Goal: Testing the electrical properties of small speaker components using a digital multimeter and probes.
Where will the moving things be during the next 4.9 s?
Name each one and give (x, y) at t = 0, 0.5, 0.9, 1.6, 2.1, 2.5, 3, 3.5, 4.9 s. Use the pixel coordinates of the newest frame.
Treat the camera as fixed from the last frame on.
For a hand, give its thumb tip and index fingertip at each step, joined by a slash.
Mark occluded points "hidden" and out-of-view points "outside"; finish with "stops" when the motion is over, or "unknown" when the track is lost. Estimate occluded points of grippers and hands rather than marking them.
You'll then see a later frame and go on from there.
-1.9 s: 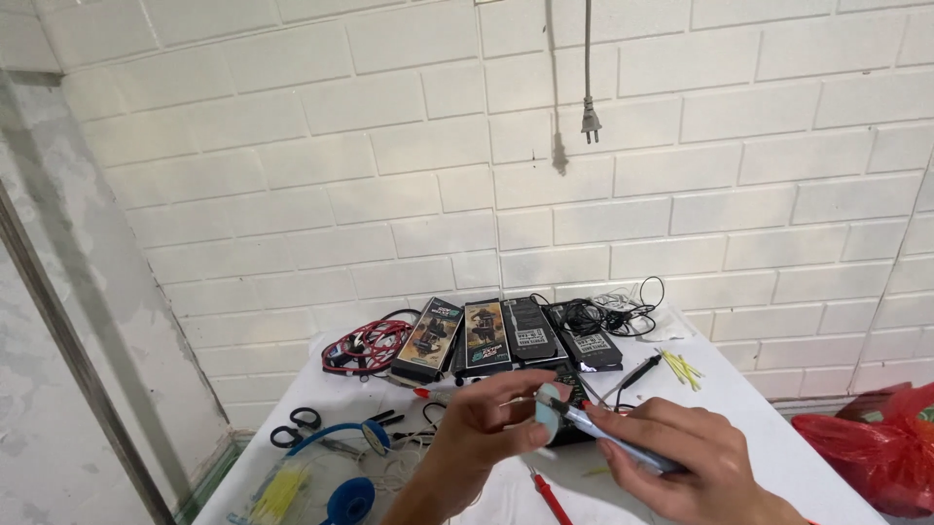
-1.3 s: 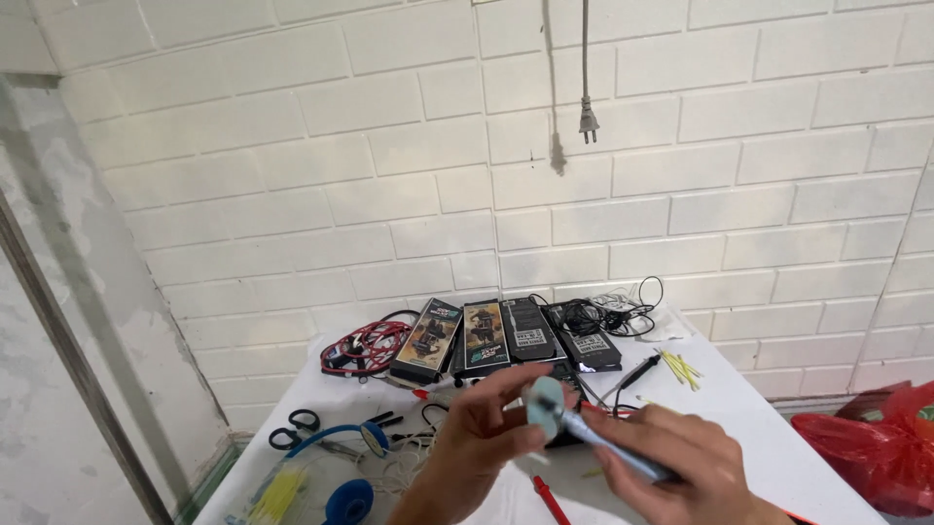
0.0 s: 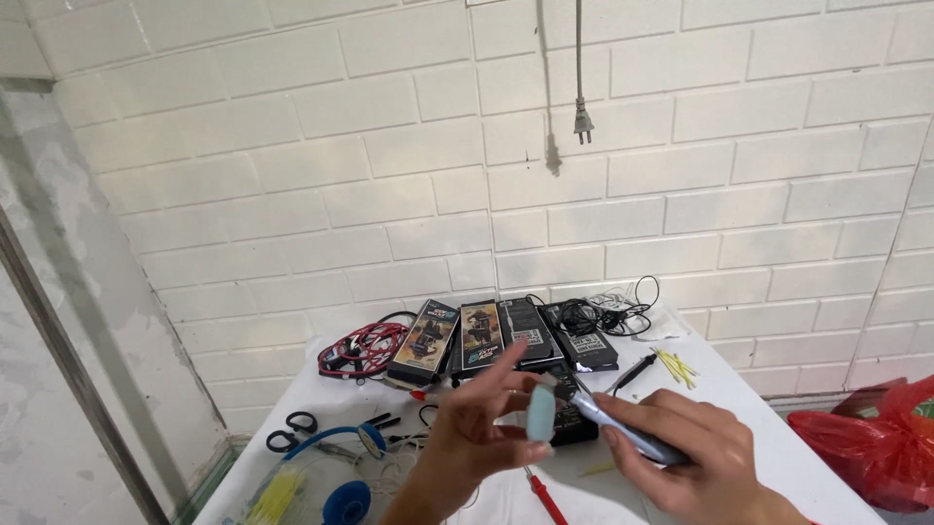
pale blue round speaker earpiece: (541, 414) (535, 413) (515, 390) (486, 372) (490, 377) (494, 378) (443, 384) (471, 490) (471, 454)
light blue soldering pen: (620, 427) (605, 443) (627, 418) (616, 440) (613, 442) (603, 444) (581, 416) (580, 438) (584, 445)
small dark metal sleeve: (566, 391) (549, 399) hidden hidden hidden hidden outside outside (503, 417)
left hand: (550, 451)/(521, 337) (522, 422)/(548, 384) (488, 383)/(530, 368) (474, 373)/(498, 353) (472, 377)/(496, 349) (472, 380)/(504, 356) (442, 394)/(443, 359) (511, 513)/(503, 514) (485, 407)/(494, 408)
right hand: (608, 428)/(599, 398) (590, 443)/(580, 403) (611, 420)/(608, 388) (605, 440)/(591, 410) (599, 443)/(587, 413) (593, 445)/(581, 415) (584, 431)/(566, 392) (592, 449)/(569, 419) (576, 456)/(565, 429)

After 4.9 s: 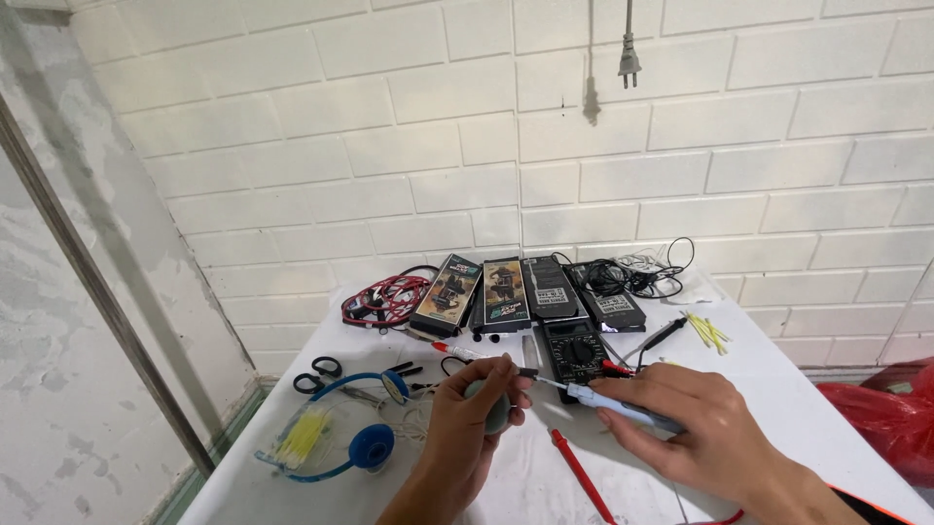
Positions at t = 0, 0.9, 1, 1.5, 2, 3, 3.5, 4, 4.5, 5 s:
pale blue round speaker earpiece: (492, 408) (510, 426) (510, 420) (507, 398) (523, 418) (529, 383) (524, 382) (512, 376) (510, 372) (520, 378)
light blue soldering pen: (613, 405) (608, 415) (608, 413) (570, 437) (576, 428) (593, 403) (595, 399) (596, 403) (594, 408) (597, 416)
small dark metal sleeve: (527, 373) (551, 396) (551, 394) (538, 396) (528, 397) hidden hidden (551, 376) (551, 386) (548, 393)
left hand: (508, 362)/(518, 364) (539, 379)/(543, 390) (512, 362)/(542, 385) (466, 345)/(527, 341) (526, 434)/(552, 361) (506, 360)/(553, 365) (513, 375)/(518, 369) (508, 365)/(525, 371) (506, 365)/(523, 365) (518, 373)/(522, 358)
right hand: (604, 416)/(593, 388) (601, 425)/(583, 399) (599, 423)/(584, 396) (563, 451)/(544, 423) (571, 442)/(554, 413) (581, 408)/(567, 379) (585, 404)/(570, 376) (588, 410)/(574, 381) (593, 418)/(571, 392) (590, 424)/(571, 396)

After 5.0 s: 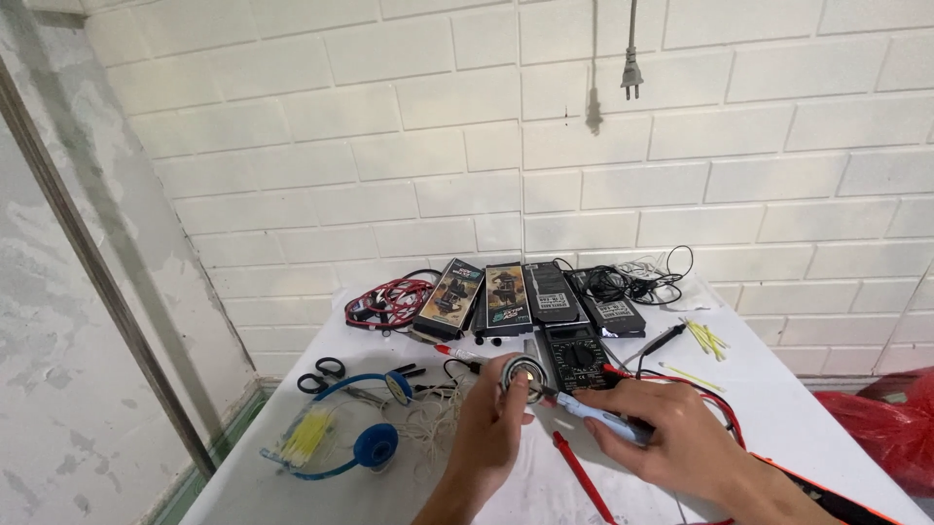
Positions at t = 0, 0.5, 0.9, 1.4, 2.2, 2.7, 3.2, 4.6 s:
pale blue round speaker earpiece: (522, 379) (523, 383) (527, 382) (543, 375) (539, 378) (539, 379) (462, 314) (768, 492)
light blue soldering pen: (598, 417) (602, 406) (605, 408) (603, 406) (599, 414) (604, 408) (631, 418) (626, 488)
blue headphones: (356, 419) (356, 419) (356, 419) (356, 419) (356, 419) (356, 419) (356, 419) (334, 431)
left hand: (521, 375)/(524, 360) (519, 372)/(523, 388) (525, 378)/(526, 353) (527, 374)/(534, 344) (513, 369)/(534, 348) (515, 370)/(534, 348) (464, 343)/(482, 312) (363, 396)/(382, 382)
right hand: (591, 425)/(573, 397) (594, 414)/(579, 386) (599, 416)/(579, 387) (593, 414)/(581, 383) (587, 420)/(569, 386) (593, 418)/(571, 386) (625, 429)/(616, 404) (817, 480)/(732, 473)

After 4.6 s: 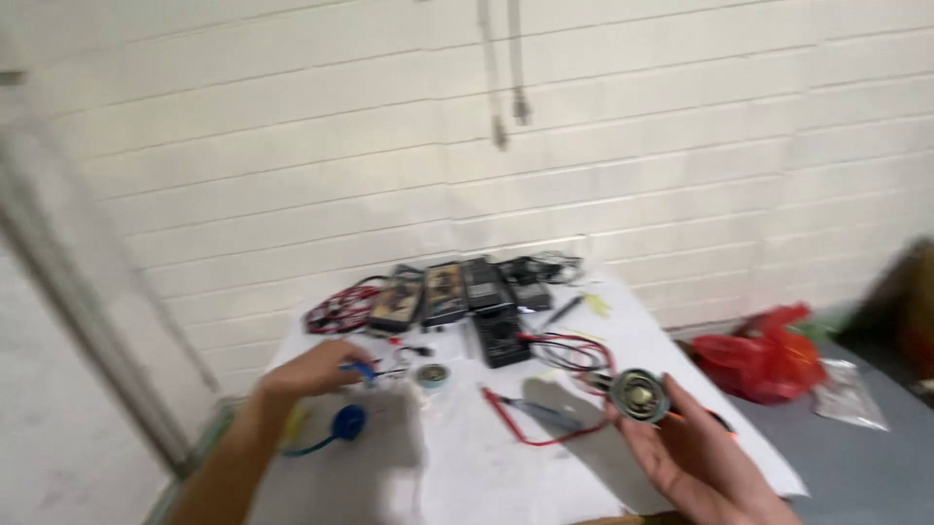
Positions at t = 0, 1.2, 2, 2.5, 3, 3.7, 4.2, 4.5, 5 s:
pale blue round speaker earpiece: (639, 395) hidden hidden (543, 411) (549, 267) (561, 272) (558, 308) (567, 350) (562, 302)
blue headphones: (339, 408) (489, 315) (395, 292) (459, 308) (503, 348) (509, 319) (497, 311) (521, 311) (568, 290)
clear bag of yellow swabs: (293, 424) (478, 476) hidden hidden hidden hidden hidden hidden hidden
left hand: (358, 381)/(372, 369) (440, 299)/(428, 295) (343, 271)/(335, 268) (378, 279)/(374, 275) (461, 319)/(451, 300) (491, 329)/(475, 282) (491, 330)/(457, 279) (452, 326)/(457, 312) (484, 327)/(509, 303)
right hand: (664, 381)/(620, 388) (464, 508)/(519, 458) (318, 486)/(302, 451) (516, 407)/(501, 410) (506, 269)/(539, 270) (514, 267)/(550, 276) (528, 275)/(545, 294) (533, 304)/(564, 336) (613, 323)/(582, 350)

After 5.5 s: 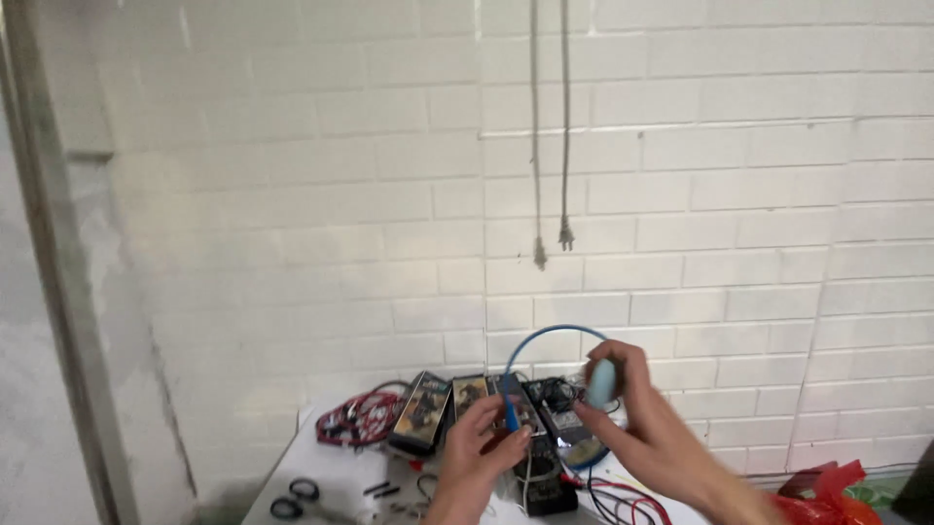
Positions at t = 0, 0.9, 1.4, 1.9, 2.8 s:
pale blue round speaker earpiece: (601, 384) (519, 411) (517, 415) (515, 415) (503, 412)
left hand: (528, 430)/(515, 401) (493, 426)/(495, 391) (501, 429)/(498, 391) stops
right hand: (595, 405)/(590, 369) (516, 434)/(513, 388) (519, 440)/(515, 397) (516, 440)/(519, 400) (510, 432)/(502, 405)

